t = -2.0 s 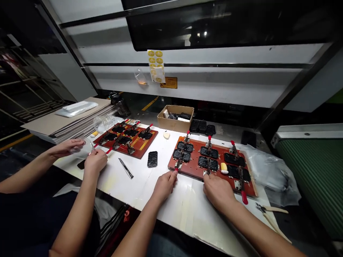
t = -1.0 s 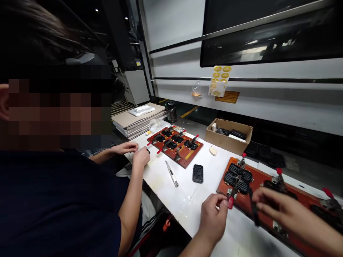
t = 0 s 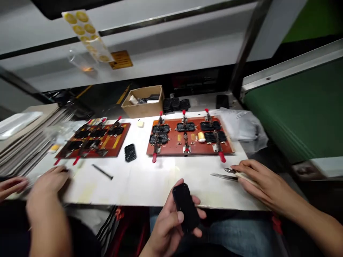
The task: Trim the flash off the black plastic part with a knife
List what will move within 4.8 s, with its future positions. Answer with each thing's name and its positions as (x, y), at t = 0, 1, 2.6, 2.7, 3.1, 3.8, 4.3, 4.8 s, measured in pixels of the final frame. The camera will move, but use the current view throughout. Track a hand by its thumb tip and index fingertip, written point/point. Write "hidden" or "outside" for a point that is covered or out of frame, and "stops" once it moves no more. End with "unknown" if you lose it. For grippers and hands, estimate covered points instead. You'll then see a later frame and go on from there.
black plastic part: (185, 207) (165, 217) (106, 89) (151, 140) (191, 205) (195, 206) (199, 217) (194, 204)
slim metal utility knife: (225, 177) (225, 177) hidden hidden (206, 223) (206, 220) (212, 193) (212, 214)
cream-handled flush cutters: (239, 175) (182, 222) (249, 165) stops
left hand: (184, 214)/(182, 182) (162, 230)/(166, 187) (111, 93)/(107, 81) (154, 145)/(147, 127) (200, 220)/(193, 189) (204, 222)/(199, 192) (209, 234)/(205, 199) (190, 196)/(183, 178)
right hand: (239, 180)/(230, 169) (179, 232)/(180, 234) unknown

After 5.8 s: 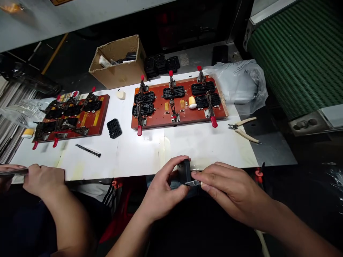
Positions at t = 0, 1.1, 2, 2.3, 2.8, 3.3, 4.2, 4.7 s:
black plastic part: (185, 172) (193, 183) (173, 157) (174, 157) (172, 156) stops
slim metal utility knife: (196, 183) (210, 160) (225, 144) stops
yellow and white cylinder: (192, 102) (192, 102) (189, 139) (184, 161) (184, 165) (179, 143) (185, 164) (182, 146)
left hand: (186, 185)/(188, 160) (198, 197)/(199, 168) (180, 173)/(172, 144) (182, 171)/(172, 144) (180, 168)/(171, 144) stops
right hand: (205, 187)/(190, 178) (199, 168)/(203, 160) (185, 141)/(182, 131) (184, 162)/(175, 157) (185, 162)/(174, 161) (176, 150)/(172, 147) (180, 156)/(177, 155) (181, 152)/(178, 151)

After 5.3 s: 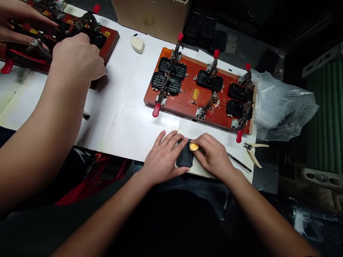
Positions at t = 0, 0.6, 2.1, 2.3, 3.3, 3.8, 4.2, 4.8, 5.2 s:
black plastic part: (185, 153) (185, 155) (147, 189) (141, 193) (176, 169) (198, 155) (198, 157) (200, 161) (231, 186)
yellow and white cylinder: (193, 147) (194, 162) (220, 104) stops
red air blow gun: hidden hidden (200, 208) (184, 187) (240, 190) stops
small clear plastic bag: hidden hidden hidden hidden hidden hidden hidden (274, 106) (260, 145)
left hand: (188, 167)/(189, 140) (187, 167)/(190, 141) (148, 196)/(144, 171) (140, 203)/(144, 173) unknown
right hand: (197, 155)/(191, 154) (196, 164)/(196, 159) (203, 214)/(203, 204) (188, 201)/(193, 194) (259, 200)/(256, 194) (270, 106)/(269, 102) (268, 100)/(270, 104) (281, 109)/(276, 115) (266, 153)/(254, 151)

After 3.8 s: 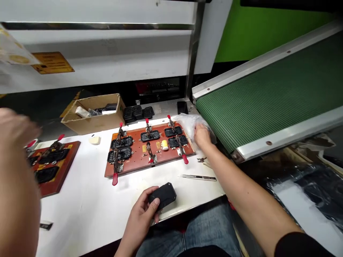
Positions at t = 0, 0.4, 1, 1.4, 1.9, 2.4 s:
black plastic part: (162, 196) (164, 198) (164, 200) (168, 210) (167, 219) (161, 209)
small clear plastic bag: hidden hidden (190, 130) (179, 165) (162, 194) (164, 186)
left hand: (159, 197)/(158, 188) (158, 198)/(159, 191) (160, 200)/(159, 193) (162, 208)/(161, 211) (168, 221)/(171, 202) (155, 206)/(156, 195)
right hand: (193, 129)/(192, 127) (193, 125)/(196, 126) (193, 130)/(196, 134) (180, 169)/(183, 169) (170, 200)/(169, 198) (184, 187)/(183, 187)

